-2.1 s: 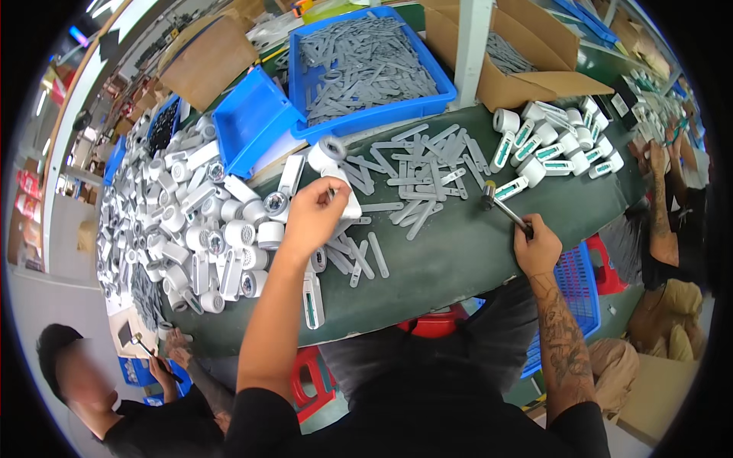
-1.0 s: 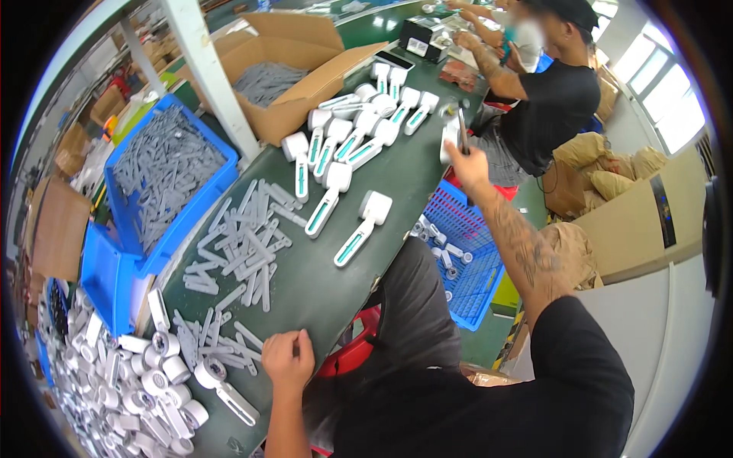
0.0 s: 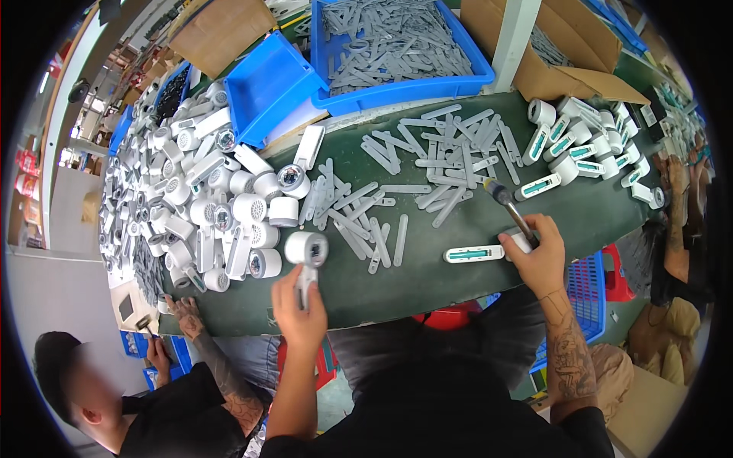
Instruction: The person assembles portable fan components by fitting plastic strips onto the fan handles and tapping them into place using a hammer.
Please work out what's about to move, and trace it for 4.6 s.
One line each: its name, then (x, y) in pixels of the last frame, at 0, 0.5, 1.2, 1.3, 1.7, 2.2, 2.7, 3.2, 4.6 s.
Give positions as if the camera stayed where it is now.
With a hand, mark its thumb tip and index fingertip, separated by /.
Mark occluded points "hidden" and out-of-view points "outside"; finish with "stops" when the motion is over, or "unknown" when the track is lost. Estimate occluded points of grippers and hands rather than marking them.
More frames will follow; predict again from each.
small hammer: (511, 208) (462, 194) (451, 182) (452, 182) (487, 235) (500, 239) (468, 255) (446, 249) (583, 225)
white handheld fan: (306, 266) (289, 274) stops
white handheld fan: (489, 250) (449, 238) (456, 228) (457, 228) (457, 233) (459, 233) (458, 231) (461, 229) (281, 266)
gray plastic strip: hidden (366, 204) (435, 237) (435, 239) (437, 238) (442, 238) (431, 239) (445, 235) hidden
left hand: (310, 287)/(299, 267) (363, 203)/(358, 200) (445, 239)/(448, 227) (449, 240)/(452, 229) (449, 242)/(443, 220) (451, 245)/(444, 222) (430, 253)/(425, 238) (427, 251)/(422, 213) (284, 291)/(285, 284)
right hand: (506, 237)/(525, 226) (465, 229)/(485, 214) (458, 223)/(477, 204) (458, 222)/(480, 203) (508, 269)/(505, 247) (505, 281)/(504, 260) (491, 286)/(487, 263) (469, 280)/(465, 257) (572, 245)/(571, 241)

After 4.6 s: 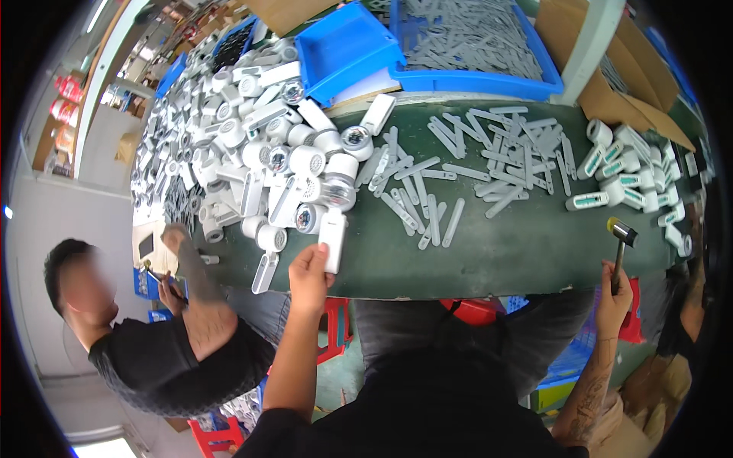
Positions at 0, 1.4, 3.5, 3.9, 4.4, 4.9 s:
small hammer: (620, 252) (591, 250) (568, 234) (550, 248) (528, 252) (545, 242)
white handheld fan: (334, 220) (311, 259) (311, 259) (311, 259) hidden hidden
white handheld fan: hidden (568, 251) (530, 234) stops
left hand: (325, 249)/(326, 243) (519, 293)/(519, 257) (511, 237)/(511, 222) (512, 237)/(513, 213) (488, 246)/(488, 229) (493, 247)/(490, 231)
right hand: (606, 269)/(605, 265) (556, 265)/(548, 272) (567, 259)/(574, 235) (548, 286)/(555, 261) (542, 283)/(546, 253) (543, 282)/(552, 250)

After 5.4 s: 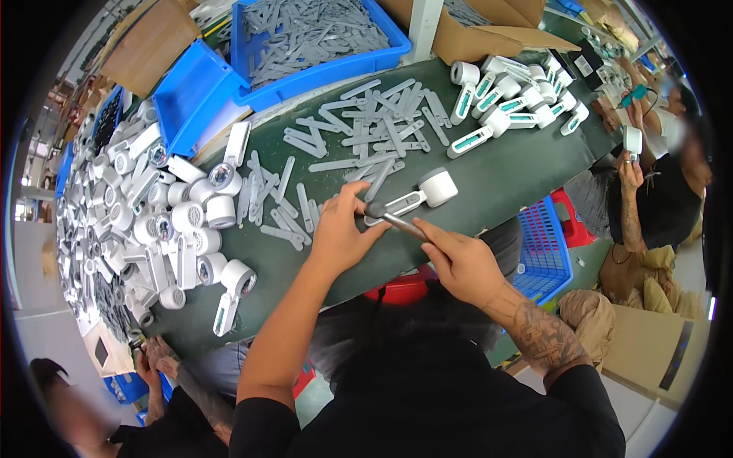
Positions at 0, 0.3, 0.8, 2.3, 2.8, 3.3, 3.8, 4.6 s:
small hammer: (397, 222) (394, 221) (538, 164) (457, 181) (456, 182) (458, 179) (420, 167) (468, 192)
white handheld fan: (413, 198) (405, 201) (190, 318) (195, 322) stops
white handheld fan: (479, 134) (479, 134) (479, 134) (432, 207) (430, 208) (432, 209) (421, 194) (417, 194)
gray plastic strip: (400, 206) (395, 204) (196, 338) hidden hidden hidden hidden hidden
gray plastic strip: hidden hidden hidden (242, 203) (260, 175) (259, 185) (402, 200) (399, 202)
left hand: (383, 228)/(365, 188) (380, 226)/(369, 198) (206, 350)/(194, 350) (306, 203)/(279, 182) (258, 189)/(254, 190) (265, 197)/(263, 181) (397, 203)/(401, 185) (406, 203)/(402, 188)
right hand: (428, 250)/(416, 222) (429, 245)/(417, 217) (526, 189)/(525, 175) (457, 206)/(467, 181) (456, 208)/(465, 181) (458, 208)/(466, 181) (428, 193)/(433, 169) (475, 228)/(473, 199)

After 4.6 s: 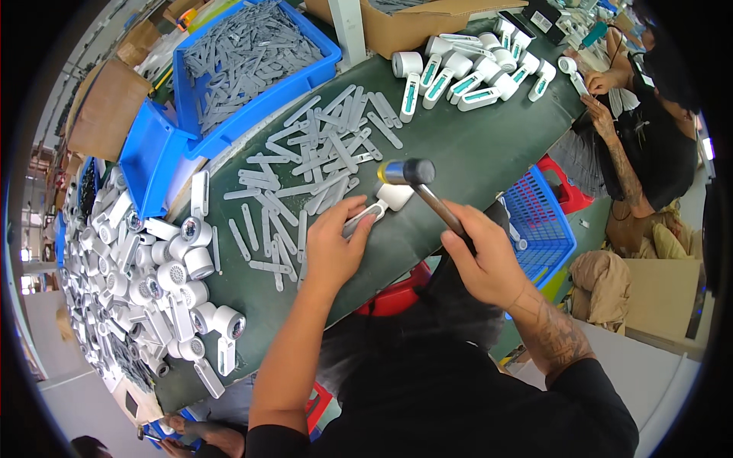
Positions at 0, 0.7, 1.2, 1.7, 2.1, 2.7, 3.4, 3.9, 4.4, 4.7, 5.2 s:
small hammer: (428, 197) (426, 196) (389, 220) (369, 238) (475, 121) (452, 180) (403, 186) (377, 203) (297, 237) (410, 155) (431, 146)
white handheld fan: (572, 74) (572, 74) (572, 74) (572, 74) (572, 74) (414, 245) (371, 258) (355, 272) (268, 309) (219, 335) (219, 335)
white handheld fan: (378, 207) (375, 211) (376, 205) (376, 201) (231, 267) (216, 259) stops
gray plastic strip: (363, 219) (361, 223) (357, 225) (364, 215) (230, 285) (217, 278) stops
gray plastic strip: hidden hidden hidden hidden hidden hidden (258, 270) (259, 265) (243, 283) (268, 270) (252, 290)
left hand: (372, 218)/(365, 203) (361, 236)/(345, 218) (363, 235)/(349, 224) (358, 233)/(342, 212) (241, 297)/(227, 295) (264, 267)/(259, 262) (260, 271)/(254, 269) (264, 282)/(261, 288) (253, 302)/(241, 288) (275, 291)/(267, 272) (257, 315)/(251, 303)
right hand: (443, 234)/(436, 203) (442, 235)/(446, 236) (417, 240)/(433, 238) (398, 254)/(414, 251) (468, 148)/(471, 135) (449, 217)/(459, 200) (407, 228)/(419, 209) (382, 248)/(395, 225) (315, 265)/(323, 248) (421, 165)/(435, 163) (450, 155)/(462, 154)

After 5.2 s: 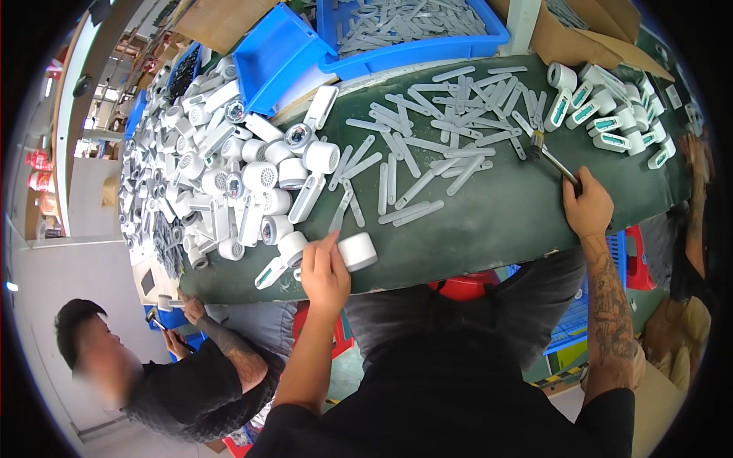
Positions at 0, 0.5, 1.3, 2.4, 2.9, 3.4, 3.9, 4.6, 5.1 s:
gray plastic strip: (337, 221) (272, 248) hidden hidden hidden hidden hidden hidden hidden
gray plastic strip: hidden hidden hidden (362, 171) (204, 33) (276, 42) stops
bunch of gray plastic strips: hidden hidden hidden hidden hidden hidden (361, 150) (387, 108) (356, 111)
left hand: (331, 247)/(330, 233) (276, 256)/(268, 246) (390, 175)/(335, 156) (343, 163)/(331, 165) (209, 32)/(213, 44) (381, 169)/(353, 175) (357, 164)/(349, 161) (395, 110)/(374, 112) (375, 105)/(372, 105)

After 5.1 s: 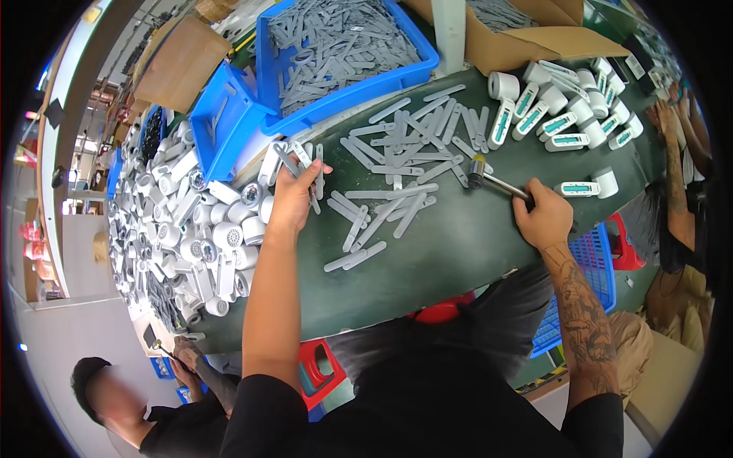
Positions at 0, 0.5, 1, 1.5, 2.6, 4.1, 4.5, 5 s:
small hammer: (499, 183) (502, 185) (502, 183) (503, 183) (497, 183) (585, 146) (499, 194) (496, 194)
bunch of gray plastic strips: (301, 167) (182, 121) (216, 125) stops
bunch of gray plastic strips: hidden (358, 154) (368, 159) (345, 210) (338, 199) (340, 249) (359, 261) (367, 260)
left hand: (318, 158)/(317, 156) (189, 110)/(192, 121) (367, 167)/(367, 156) (343, 213)/(345, 198) (339, 207)/(327, 203) (329, 264)/(334, 242) (366, 274)/(343, 253) (358, 266)/(355, 249)
right hand: (518, 197)/(530, 196) (517, 197)/(529, 196) (520, 197)/(531, 196) (521, 197)/(532, 195) (518, 196)/(529, 195) (600, 168)/(604, 164) (522, 200)/(531, 200) (522, 203)/(531, 200)

